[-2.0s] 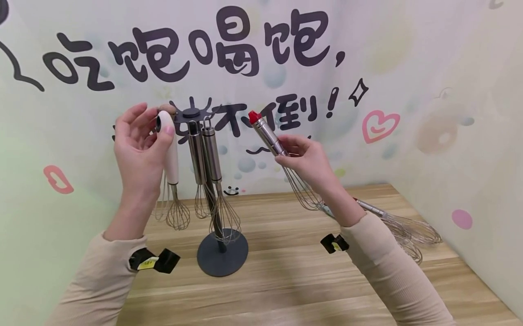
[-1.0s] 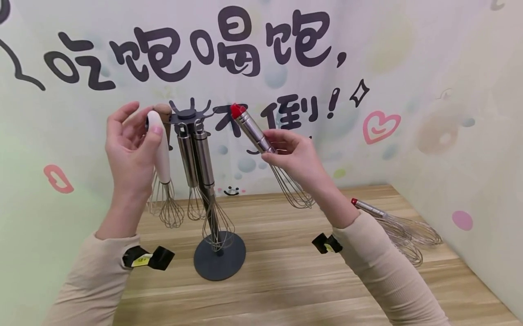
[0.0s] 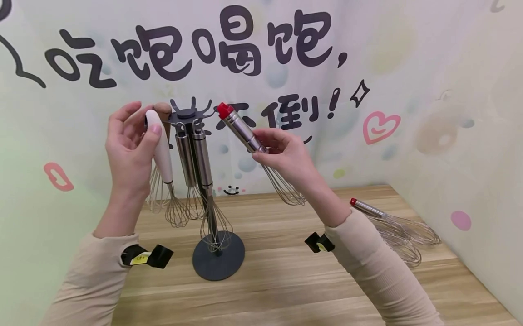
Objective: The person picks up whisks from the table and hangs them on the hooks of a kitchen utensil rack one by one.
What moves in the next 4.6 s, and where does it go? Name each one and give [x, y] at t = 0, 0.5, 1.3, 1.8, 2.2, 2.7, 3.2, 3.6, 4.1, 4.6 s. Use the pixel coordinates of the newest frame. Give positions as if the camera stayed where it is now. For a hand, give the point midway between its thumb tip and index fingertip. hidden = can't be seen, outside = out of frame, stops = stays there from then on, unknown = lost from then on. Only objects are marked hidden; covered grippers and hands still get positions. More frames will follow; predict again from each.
steel whisk with red cap: [261, 154] [258, 154] [250, 158] [245, 160] [239, 162] [233, 162] [229, 164] [225, 165] stops
left hand: [149, 116] [150, 116] [149, 114] [149, 115] [151, 115] [150, 115] [146, 114] [134, 111] [145, 112] [168, 120]
right hand: [252, 145] [249, 144] [242, 150] [239, 153] [235, 156] [230, 157] [226, 158] [223, 159] stops

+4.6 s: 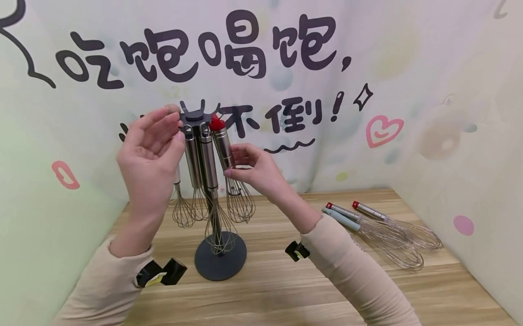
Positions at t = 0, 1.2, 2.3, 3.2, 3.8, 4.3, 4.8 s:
steel whisk with red cap: [228, 168] [195, 177] stops
dark gray rotating utensil rack: [212, 207] [213, 207] [206, 208] [198, 210] stops
left hand: [176, 122] [174, 119] [157, 118] [130, 113] [131, 115] [134, 115] [136, 115]
right hand: [226, 161] [236, 161] [262, 157] [297, 158] [321, 171] [338, 187] [342, 198]

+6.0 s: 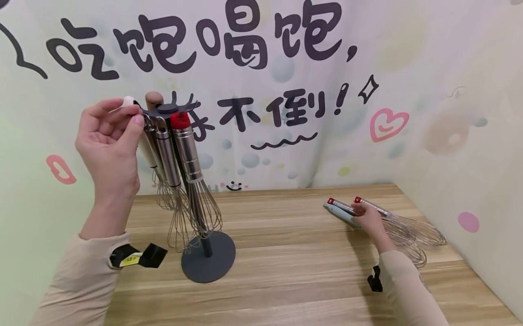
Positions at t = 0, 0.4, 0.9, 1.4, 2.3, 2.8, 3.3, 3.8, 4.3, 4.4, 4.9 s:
whisk with light blue handle: [362, 225] [362, 225] [362, 226] [361, 224] [344, 206] [334, 196] [323, 182] [313, 177] [299, 174] [295, 173] [275, 167]
right hand: [350, 213] [352, 216] [351, 217] [349, 216] [335, 197] [325, 186] [315, 173] [304, 163] [290, 159] [287, 157] [267, 153]

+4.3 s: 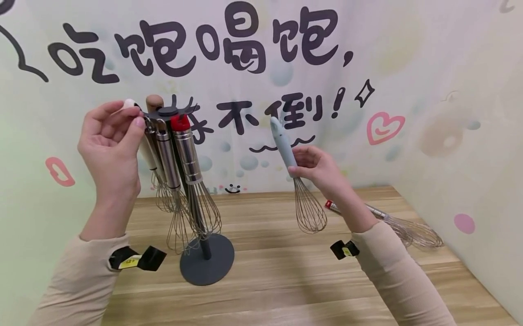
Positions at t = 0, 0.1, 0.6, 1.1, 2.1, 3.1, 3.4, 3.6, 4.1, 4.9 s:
whisk with light blue handle: [295, 174] [291, 173] [271, 167] [260, 162] [244, 157] [238, 155] [234, 157] [232, 159] [220, 164] [210, 166]
left hand: [133, 110] [133, 110] [133, 111] [133, 111] [134, 111] [134, 111] [134, 111] [133, 112] [135, 113] [147, 116]
right hand: [288, 161] [285, 160] [265, 155] [254, 150] [234, 147] [225, 144] [222, 147] [219, 150] [210, 153] [202, 157]

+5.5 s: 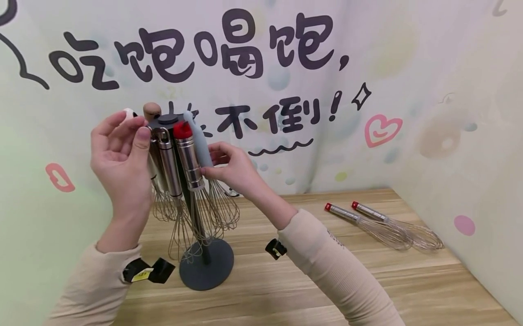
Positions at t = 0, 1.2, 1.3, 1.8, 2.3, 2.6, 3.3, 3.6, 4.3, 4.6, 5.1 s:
whisk with light blue handle: [208, 170] [204, 170] [204, 172] [196, 176] stops
left hand: [138, 120] [128, 115] [127, 113] [125, 109] [125, 110] [115, 109] [109, 110] [118, 110] [128, 114] stops
right hand: [202, 161] [203, 163] [202, 164] [199, 167] [212, 162] [228, 157] [283, 146] [307, 148] [334, 166] [340, 175] [350, 195]

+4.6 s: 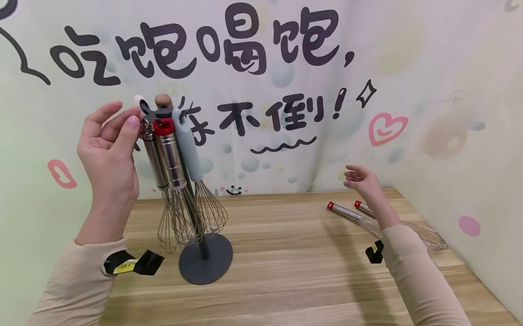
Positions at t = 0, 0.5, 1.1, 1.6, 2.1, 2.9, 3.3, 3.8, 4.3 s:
steel whisk with red cap: [368, 224] [368, 224] [368, 224] [368, 224] [364, 219] [364, 222] [364, 222] [362, 223] [355, 218]
right hand: [343, 174] [353, 194] [355, 206] [358, 211] [358, 213] [356, 216] [353, 216] [350, 219] [342, 209]

